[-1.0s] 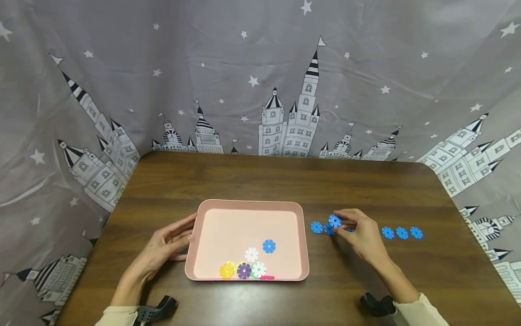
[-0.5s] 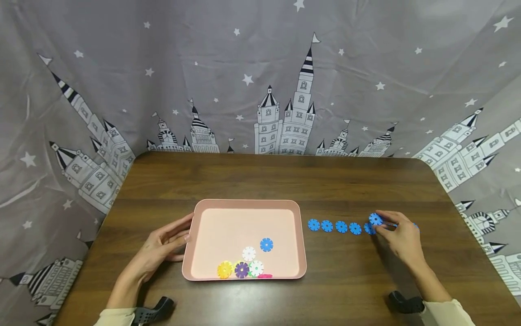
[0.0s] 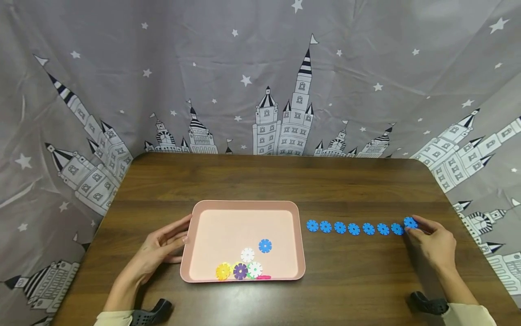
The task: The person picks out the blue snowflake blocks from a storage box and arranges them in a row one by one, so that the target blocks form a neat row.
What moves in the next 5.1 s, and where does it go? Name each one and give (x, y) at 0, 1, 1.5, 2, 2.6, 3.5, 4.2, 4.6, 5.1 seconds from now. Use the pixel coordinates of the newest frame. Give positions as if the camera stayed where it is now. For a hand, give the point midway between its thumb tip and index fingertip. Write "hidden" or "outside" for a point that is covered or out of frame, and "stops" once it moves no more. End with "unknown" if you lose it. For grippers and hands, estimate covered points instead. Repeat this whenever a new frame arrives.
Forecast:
blue snowflake block: (410, 223) (426, 226) stops
right hand: (400, 222) (416, 225) (415, 225) (396, 212) (330, 213) (270, 236) (256, 243) (254, 246) (253, 246)

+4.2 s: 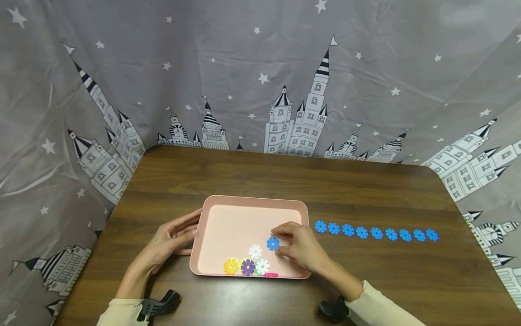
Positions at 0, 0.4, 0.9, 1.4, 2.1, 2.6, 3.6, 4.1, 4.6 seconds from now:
blue snowflake block: (273, 244) (273, 244) (273, 244) (273, 244) (273, 245) (272, 245) (321, 223) (382, 221) (432, 227)
right hand: (265, 241) (263, 243) (262, 243) (260, 245) (263, 243) (263, 243) (313, 222) (373, 220) (422, 226)

